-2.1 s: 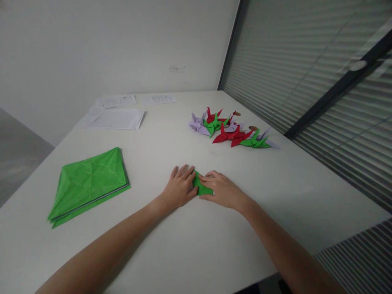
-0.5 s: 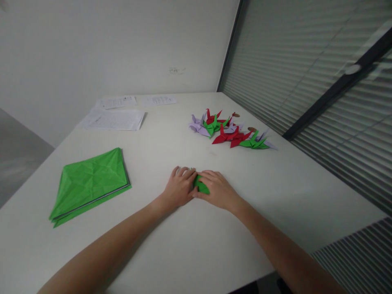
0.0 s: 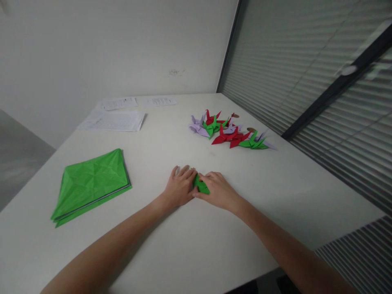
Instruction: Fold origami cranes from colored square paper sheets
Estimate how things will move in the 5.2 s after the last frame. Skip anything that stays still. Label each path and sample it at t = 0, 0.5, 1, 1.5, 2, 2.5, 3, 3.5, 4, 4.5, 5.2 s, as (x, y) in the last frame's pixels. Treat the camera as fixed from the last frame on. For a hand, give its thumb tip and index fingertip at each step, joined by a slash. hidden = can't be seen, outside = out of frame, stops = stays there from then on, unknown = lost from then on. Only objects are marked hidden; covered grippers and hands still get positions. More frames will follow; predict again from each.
folded green origami paper: (200, 184) (201, 186) (202, 185) (200, 182) (204, 179) (203, 184) (198, 178) (197, 175) stops
left hand: (197, 187)/(199, 173) (197, 187)/(199, 172) (200, 189)/(198, 172) (200, 191)/(200, 175) (196, 181)/(199, 177) (205, 197)/(205, 187) (200, 191)/(201, 182) (198, 189)/(200, 183) (195, 185)/(194, 183) (193, 182)/(198, 175) (192, 180)/(196, 179)
right hand: (193, 195)/(197, 179) (202, 210)/(204, 187) (203, 199)/(204, 187) (205, 189)/(199, 181) (206, 178)/(203, 168) (205, 178)/(208, 178) (205, 189)/(198, 184) (201, 186)/(197, 185) (202, 184)/(200, 184) (200, 178)/(201, 182) (199, 178)/(204, 181)

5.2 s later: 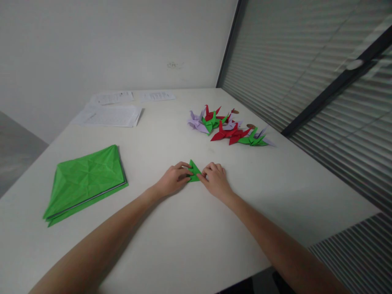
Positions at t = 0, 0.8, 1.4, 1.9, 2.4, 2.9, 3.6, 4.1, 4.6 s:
folded green origami paper: (194, 172) (193, 172) (194, 171) (194, 171) (194, 170) (194, 171) (189, 165) (197, 174) (196, 171)
left hand: (190, 178)/(195, 176) (187, 186)/(193, 186) (187, 188)/(194, 184) (188, 187)/(192, 186) (188, 184)/(193, 185) (188, 184)/(192, 185) (191, 173)/(187, 173) (188, 170)/(185, 178) (188, 178)/(195, 175)
right hand: (198, 175)/(203, 178) (198, 175)/(203, 178) (197, 175)/(203, 178) (199, 173)/(207, 177) (195, 175)/(201, 173) (204, 175)/(208, 169) (197, 179)/(197, 167) (205, 171)/(198, 171) (201, 175)/(195, 172)

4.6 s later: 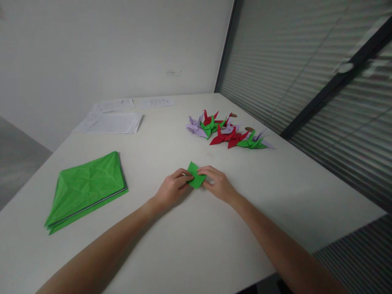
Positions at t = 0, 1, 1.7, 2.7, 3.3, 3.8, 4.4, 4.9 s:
left hand: (188, 183)/(195, 179) (189, 179)/(185, 182) (191, 180)/(190, 179) (201, 191)/(199, 183) (200, 195)/(198, 185) (199, 196)/(197, 184) (192, 187)/(196, 176) (197, 195)/(199, 187)
right hand: (201, 180)/(195, 177) (197, 178)/(201, 182) (196, 178)/(202, 181) (199, 173)/(205, 178) (198, 174)/(206, 178) (203, 173)/(212, 178) (203, 178)/(197, 175) (201, 188)/(203, 185)

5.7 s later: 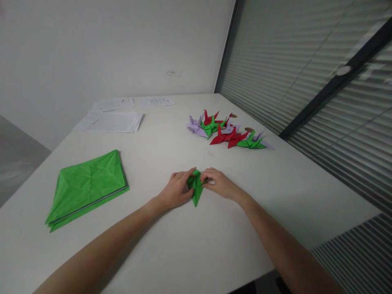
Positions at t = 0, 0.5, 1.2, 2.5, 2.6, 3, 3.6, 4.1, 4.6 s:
folded green origami paper: (196, 185) (200, 182) (198, 181) (198, 188) (198, 189) (198, 190) (200, 180) (197, 174) (196, 173)
left hand: (192, 189)/(197, 169) (191, 189)/(192, 187) (195, 191)/(197, 181) (185, 183)/(192, 176) (184, 182)/(191, 175) (187, 184)/(192, 180) (199, 181)/(197, 172) (197, 189)/(200, 184) (193, 190)/(193, 188)
right hand: (202, 184)/(202, 185) (209, 183)/(206, 182) (207, 186)/(203, 184) (201, 181)/(199, 180) (201, 180)/(200, 179) (201, 183)/(201, 181) (204, 183)/(203, 185) (201, 178)/(203, 161) (206, 175)/(201, 161)

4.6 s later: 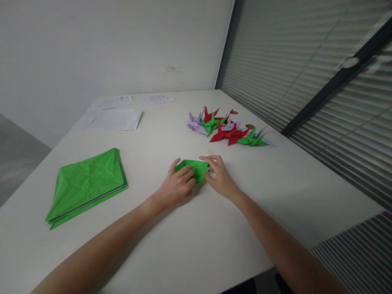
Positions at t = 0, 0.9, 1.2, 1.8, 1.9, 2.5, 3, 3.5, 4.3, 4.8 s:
folded green origami paper: (195, 171) (194, 172) (193, 171) (193, 175) (194, 176) (193, 176) (193, 176) (195, 177) (197, 176) (195, 182)
left hand: (192, 188)/(193, 186) (191, 184)/(189, 187) (190, 184)/(189, 186) (189, 179)/(187, 176) (189, 179)/(190, 174) (189, 179)/(193, 171) (187, 178)/(194, 170) (190, 180)/(196, 170) (192, 179)/(197, 168) (192, 165)/(197, 169)
right hand: (206, 173)/(200, 159) (202, 185)/(199, 185) (202, 181)/(200, 182) (200, 178)/(203, 179) (201, 178)/(203, 178) (207, 173)/(206, 176) (207, 174)/(206, 175) (208, 173)/(207, 174) (208, 169)/(207, 169) (206, 165)/(207, 165)

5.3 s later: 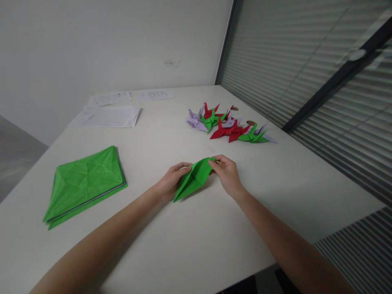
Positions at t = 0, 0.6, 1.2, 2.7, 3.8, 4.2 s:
folded green origami paper: (194, 179) (193, 182) (194, 183) (194, 184) (197, 186) (197, 187)
left hand: (194, 167)/(195, 168) (199, 177)/(200, 174) (199, 180)/(200, 175) (197, 173)/(201, 175) (198, 175)/(202, 176) (198, 176)/(203, 178)

